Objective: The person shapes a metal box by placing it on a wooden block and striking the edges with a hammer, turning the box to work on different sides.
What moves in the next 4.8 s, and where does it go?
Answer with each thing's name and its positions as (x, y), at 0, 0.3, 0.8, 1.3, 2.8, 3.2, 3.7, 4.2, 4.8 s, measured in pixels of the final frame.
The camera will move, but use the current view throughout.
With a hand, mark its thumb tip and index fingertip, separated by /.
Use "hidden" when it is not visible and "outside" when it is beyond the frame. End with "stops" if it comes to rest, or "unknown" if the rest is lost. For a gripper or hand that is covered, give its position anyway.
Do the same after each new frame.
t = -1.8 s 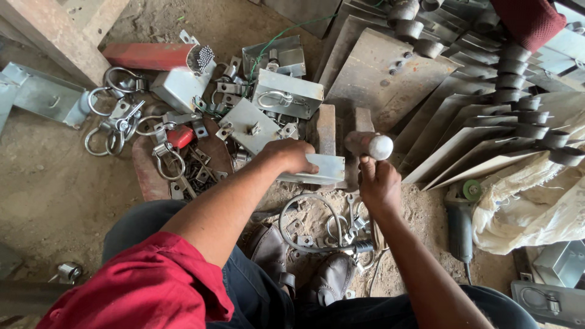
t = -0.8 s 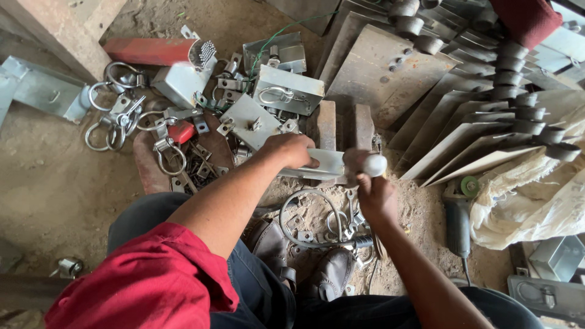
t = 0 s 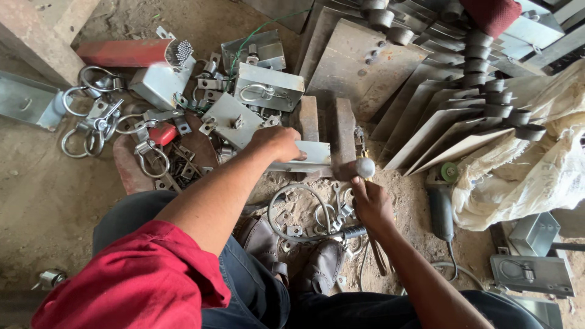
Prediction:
galvanized sheet-metal box: (305, 156) (295, 161) (335, 145) (331, 127) (323, 133) (322, 132) (319, 130) (312, 116) (314, 120)
ball-peen hammer with wooden handle: (358, 176) (359, 171) (383, 163) (384, 159) (373, 160) (372, 158) (369, 157) (349, 149) (334, 158)
left hand: (306, 158)/(295, 145) (304, 172)/(289, 146) (318, 171)/(316, 144) (335, 168)/(325, 153) (324, 165)/(321, 163) (324, 164)/(319, 166) (323, 162)/(320, 165) (317, 162)/(312, 159) (322, 158)/(322, 151)
right hand: (356, 179)/(353, 199) (360, 171)/(355, 193) (390, 162)/(373, 183) (387, 160)/(374, 174) (370, 165)/(367, 176) (370, 164)/(368, 183) (362, 166)/(359, 179) (343, 164)/(355, 169) (330, 171)/(343, 178)

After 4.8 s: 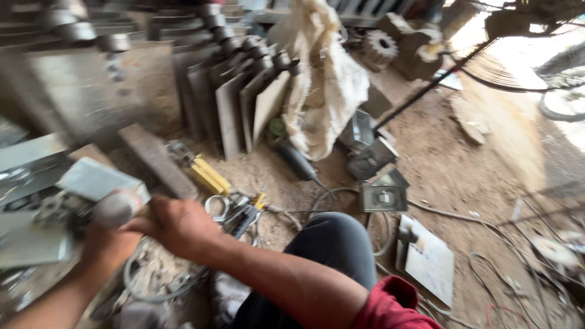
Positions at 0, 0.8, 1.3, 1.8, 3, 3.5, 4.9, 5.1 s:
galvanized sheet-metal box: (99, 183) (118, 184) stops
ball-peen hammer with wooden handle: (125, 213) (154, 197) (158, 201) (164, 190) (169, 179) (167, 177) (165, 194) (182, 163)
left hand: (142, 209)/(138, 203) (157, 205)/(153, 206) (156, 204)/(155, 207) (159, 205)/(154, 205) (155, 207)/(149, 204) (155, 207)/(155, 210) (157, 205)/(154, 211) (152, 203)/(148, 207)
right hand: (126, 230)/(158, 220) (153, 207)/(173, 212) (156, 214)/(174, 214) (161, 205)/(185, 212) (167, 190)/(187, 202) (166, 183)/(181, 195) (182, 202)/(184, 198) (183, 163)/(190, 183)

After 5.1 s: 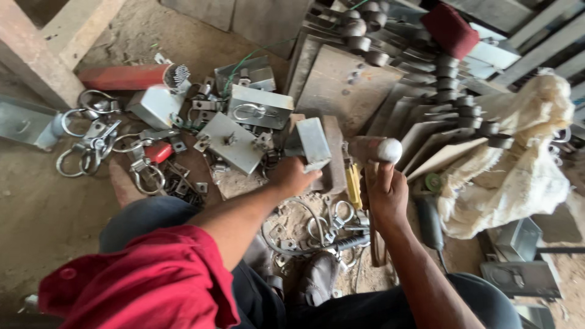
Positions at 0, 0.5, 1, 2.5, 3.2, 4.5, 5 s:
galvanized sheet-metal box: (309, 143) (345, 142) (388, 126) (381, 135) (379, 139) (338, 141) (336, 145)
ball-peen hammer with wooden handle: (375, 161) (384, 197) (327, 224) (310, 257) (309, 263) (310, 257) (310, 256)
left hand: (318, 173)/(311, 173) (352, 172)/(353, 160) (398, 181)/(386, 175) (392, 181)/(396, 164) (391, 191)/(384, 175) (309, 112)/(316, 113) (302, 108)/(311, 110)
right hand: (379, 162)/(365, 179) (389, 182)/(370, 198) (327, 225)/(332, 241) (314, 261)/(316, 264) (315, 284)/(308, 259) (331, 280)/(309, 259) (329, 268)/(309, 257)

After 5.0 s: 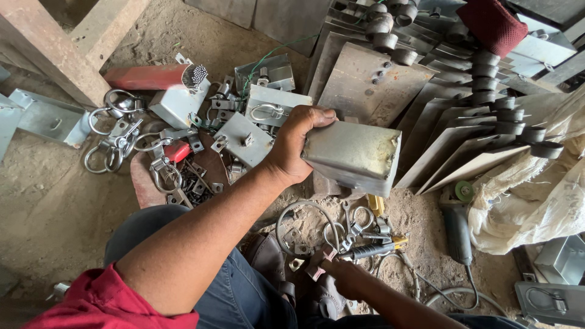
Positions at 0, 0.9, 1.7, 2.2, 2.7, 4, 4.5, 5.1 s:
galvanized sheet-metal box: (352, 155) (332, 173) (327, 176) (328, 175) (330, 177) (332, 176) (339, 167) (333, 170)
ball-peen hammer with wooden handle: (323, 264) (442, 168) (404, 192) (378, 194) (384, 196) (409, 188) (397, 189) (363, 187)
left hand: (317, 115)/(326, 117) (335, 156)/(330, 161) (330, 159)/(326, 166) (329, 156)/(326, 163) (331, 159)/(325, 166) (321, 140)/(325, 149) (328, 141)/(326, 161) (330, 144)/(327, 165)
right hand: (342, 278)/(322, 265) (440, 184)/(419, 182) (418, 203)/(384, 203) (397, 205)/(374, 210) (396, 206)/(371, 220) (435, 194)/(399, 204) (420, 190)/(386, 210) (373, 199)/(366, 206)

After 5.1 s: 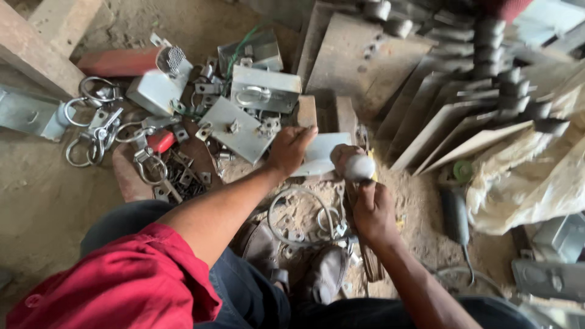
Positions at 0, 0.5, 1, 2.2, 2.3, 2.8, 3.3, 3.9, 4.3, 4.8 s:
galvanized sheet-metal box: (321, 154) (327, 156) (324, 154) (332, 175) (333, 171) (329, 172) (332, 171) (344, 190) (362, 193) (343, 154)
ball-peen hammer with wooden handle: (353, 170) (386, 164) (377, 162) (372, 230) (373, 232) (373, 231) (376, 228) (384, 217) (400, 204) (401, 176)
left hand: (316, 126)/(315, 149) (310, 122)/(317, 141) (311, 117)/(317, 139) (305, 96)/(323, 120) (311, 94)/(320, 114) (323, 108)/(326, 124) (330, 125)/(330, 141) (294, 193)/(348, 155) (340, 243)/(373, 177) (341, 190)/(342, 122)
right hand: (362, 182)/(356, 190) (395, 177)/(374, 188) (401, 168)/(374, 181) (351, 186)/(345, 200) (354, 179)/(347, 199) (358, 173)/(341, 191) (364, 170)/(344, 187) (366, 186)/(366, 188) (385, 173)/(384, 177) (411, 166)/(388, 169)

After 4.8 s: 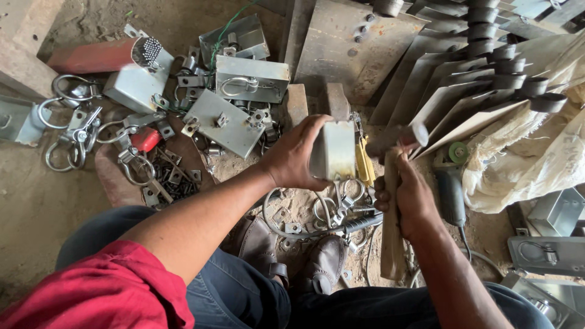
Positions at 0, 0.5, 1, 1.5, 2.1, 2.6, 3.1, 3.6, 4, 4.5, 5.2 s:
galvanized sheet-metal box: (334, 150) (329, 144) (329, 146) (332, 147) (330, 146) (326, 147) (315, 124) (316, 124) (314, 124) (316, 124) (314, 119)
ball-peen hammer with wooden handle: (394, 169) (373, 126) (377, 116) (364, 118) (353, 122) (339, 124) (378, 140) (368, 145) (354, 148) stops
left hand: (333, 187)/(331, 117) (328, 179)/(308, 115) (326, 184)/(310, 120) (328, 186)/(310, 120) (327, 187)/(310, 119) (328, 186)/(312, 118) (319, 157)/(286, 102) (316, 161)/(287, 102) (317, 161)/(289, 102) (317, 161)/(288, 103) (315, 155)/(288, 100)
right hand: (404, 158)/(381, 162) (371, 124)/(363, 120) (375, 114)/(361, 124) (358, 119)/(351, 125) (350, 123)/(344, 132) (335, 125)/(330, 136) (377, 143)/(364, 147) (369, 145)/(357, 154) (354, 153)/(347, 160) (355, 158)/(350, 168) (354, 160)/(348, 169)

